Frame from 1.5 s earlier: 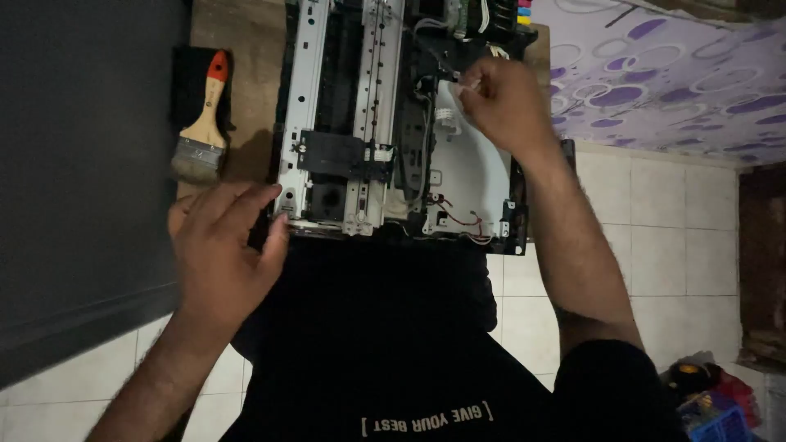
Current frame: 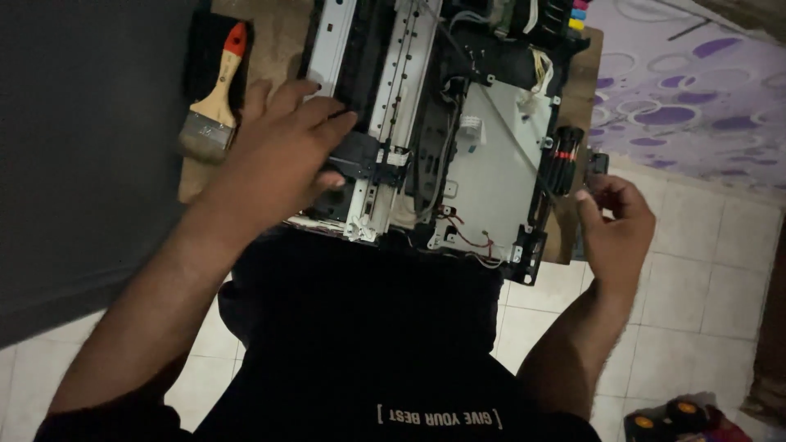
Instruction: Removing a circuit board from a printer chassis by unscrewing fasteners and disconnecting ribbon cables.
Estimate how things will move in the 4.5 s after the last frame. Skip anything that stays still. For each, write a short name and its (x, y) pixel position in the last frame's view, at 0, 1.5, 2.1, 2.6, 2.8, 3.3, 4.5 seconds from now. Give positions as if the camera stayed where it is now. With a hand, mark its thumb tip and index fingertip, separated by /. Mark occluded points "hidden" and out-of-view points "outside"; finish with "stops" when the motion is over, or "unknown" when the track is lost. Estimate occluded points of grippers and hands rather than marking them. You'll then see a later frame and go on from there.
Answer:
thin grey plastic encoder strip: (510, 133) (500, 96) (536, 154) (521, 135) (515, 143) (507, 147) (515, 100)
black plastic sliding carriage: (356, 153) (349, 125) stops
left hand: (334, 187)/(352, 114) (322, 153)/(309, 89) (325, 159)/(313, 97) (333, 170)/(328, 106) (332, 169)/(330, 105) (334, 171)/(331, 109) (320, 158)/(312, 97)
right hand: (583, 195)/(592, 184) (499, 106)/(502, 117) (563, 103)/(567, 114) (527, 122)/(526, 125) (517, 124)/(520, 131) (509, 121)/(517, 143) (543, 68)/(542, 81)

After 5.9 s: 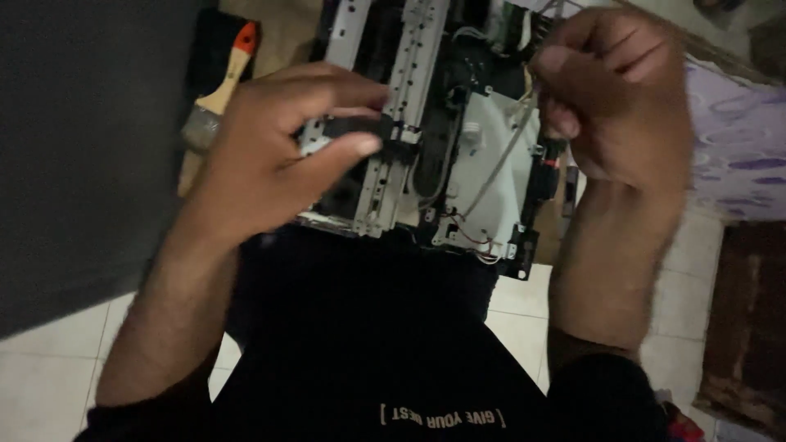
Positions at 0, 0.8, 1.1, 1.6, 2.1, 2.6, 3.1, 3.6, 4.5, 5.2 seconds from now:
thin grey plastic encoder strip: (526, 117) (257, 105) hidden hidden hidden hidden hidden hidden hidden hidden
red and black multi-bit screwdriver: (548, 172) (548, 172) (548, 172) (548, 172) (548, 172) (548, 172) (548, 172) (548, 172) (603, 202) (572, 165)
left hand: (380, 137)/(387, 96) (255, 88)/(261, 99) (262, 49)/(250, 68) (242, 89)/(246, 79) (258, 58)/(247, 79) (287, 95)/(283, 67) (248, 96)/(252, 63) (289, 176)/(283, 133) (303, 110)/(293, 83) (326, 111)/(315, 104)
right hand: (546, 52)/(547, 70) (426, 94)/(420, 58) (508, 156)/(491, 129) (516, 183)/(501, 154) (578, 216)/(569, 185) (587, 191)/(601, 170) (571, 175)/(562, 159) (577, 167)/(574, 160) (626, 216)/(592, 186) (582, 166)/(571, 155)

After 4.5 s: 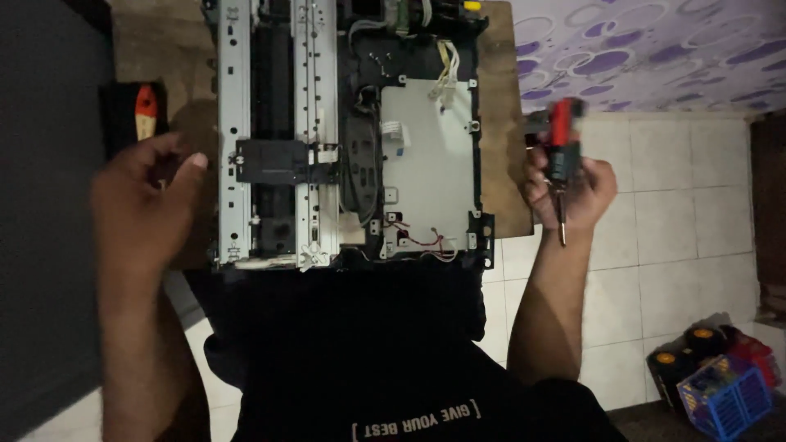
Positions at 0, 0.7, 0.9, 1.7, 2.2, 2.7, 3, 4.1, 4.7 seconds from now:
open printer chassis: (346, 133) (351, 128) (370, 160) (461, 180) (425, 157) (409, 163) (405, 157) (426, 162) (423, 167)
red and black multi-bit screwdriver: (561, 153) (519, 123) (541, 173) (588, 279) (512, 278) (499, 275) (543, 264) (576, 238) (553, 251)
left hand: (201, 160)/(184, 135) (236, 149)/(228, 143) (248, 153)/(246, 150) (359, 91)/(383, 69) (334, 29)/(341, 37) (245, 132)/(232, 72) (253, 189)/(216, 148) (330, 221)/(302, 177) (247, 116)/(237, 81)
right hand: (585, 164)/(543, 140) (524, 124)/(512, 114) (540, 178)/(520, 164) (588, 292)/(568, 255) (515, 297)/(490, 276) (496, 303)/(467, 260) (519, 283)/(520, 254) (553, 256)/(557, 230) (533, 270)/(538, 249)

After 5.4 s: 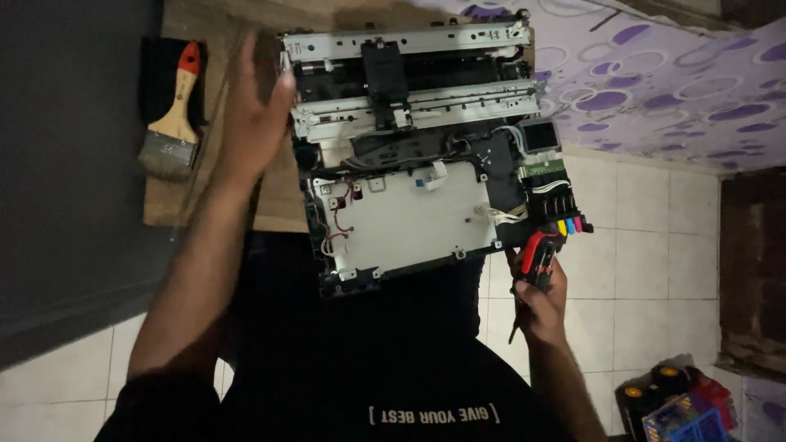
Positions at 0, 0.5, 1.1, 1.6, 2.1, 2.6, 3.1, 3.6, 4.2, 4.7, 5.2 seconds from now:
open printer chassis: (424, 150) (429, 163) (447, 192) (406, 148) (398, 142) stops
red and black multi-bit screwdriver: (534, 270) (558, 252) (604, 199) (560, 116) (613, 124) (551, 165) (490, 198) (465, 193) (442, 190) (468, 234) (431, 194)
left hand: (288, 75)/(249, 31) (287, 74)/(290, 63) (269, 203)/(275, 188) (250, 217)/(237, 208) (343, 203)/(350, 177) (436, 258)/(438, 271) (475, 255)/(444, 162) (451, 242)/(453, 201) (439, 242)/(438, 190) (468, 263)/(454, 207) (488, 244)/(462, 195)
right hand: (518, 287)/(523, 272) (546, 258)/(546, 238) (599, 200)/(595, 179) (559, 124)/(548, 107) (621, 127)/(587, 101) (567, 188)/(572, 117) (483, 234)/(501, 123) (468, 205)/(473, 136) (466, 204)/(478, 202) (485, 243)/(498, 234) (484, 268)/(497, 269)

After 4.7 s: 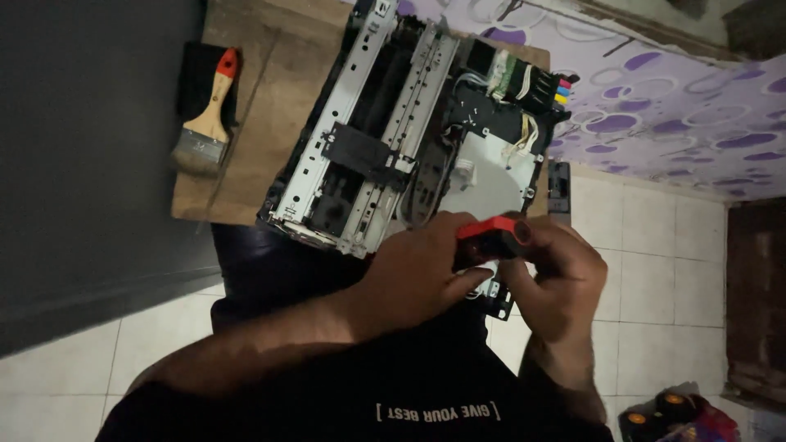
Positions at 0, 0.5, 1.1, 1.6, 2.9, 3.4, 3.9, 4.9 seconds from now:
red and black multi-bit screwdriver: (488, 242) (458, 201) (466, 180) (452, 291) (553, 280) (564, 269) (576, 244) (466, 156)
black plastic sliding carriage: (360, 150) (360, 150) (360, 150) (360, 150) (360, 150) (360, 150) (371, 161) (359, 181)
left hand: (487, 269)/(475, 216) (511, 251)/(486, 204) (469, 220)/(461, 217) (461, 331)/(451, 276) (483, 307)/(482, 299) (459, 284)/(439, 289) (335, 179)/(371, 133) (366, 204)/(384, 162)
right hand: (503, 251)/(517, 244) (504, 274)/(515, 276) (505, 241)/(528, 232) (462, 299)/(460, 265) (509, 319)/(486, 271) (517, 298)/(502, 250) (529, 262)/(518, 229) (404, 191)/(406, 166)

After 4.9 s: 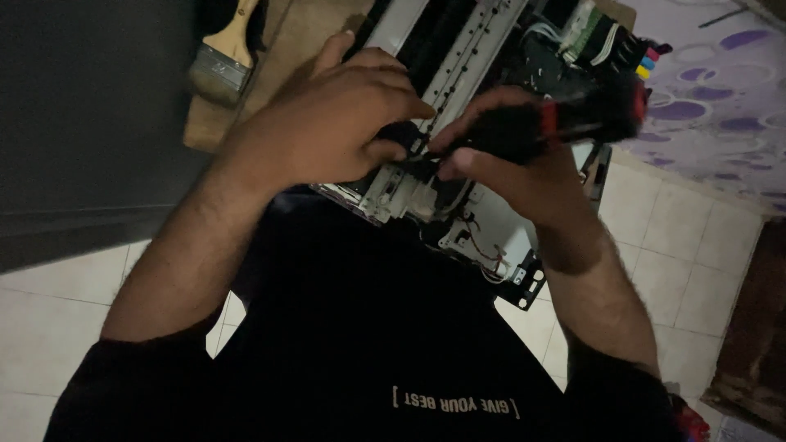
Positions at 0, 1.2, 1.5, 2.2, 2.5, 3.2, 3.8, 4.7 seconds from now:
red and black multi-bit screwdriver: (540, 125) (486, 77) (483, 73) (499, 128) (503, 158) (492, 131) (480, 63) (562, 106)
left hand: (403, 160)/(431, 115) (368, 162)/(396, 127) (371, 160)/(405, 122) (365, 157)/(399, 129) (362, 161)/(398, 125) (366, 158)/(406, 127) (358, 162)/(399, 124) (365, 161)/(408, 112)
right hand: (456, 155)/(463, 125) (443, 132)/(435, 116) (443, 119)/(433, 109) (428, 163)/(426, 148) (431, 188)/(422, 161) (422, 165)/(422, 147) (440, 106)/(436, 101) (478, 132)/(491, 113)

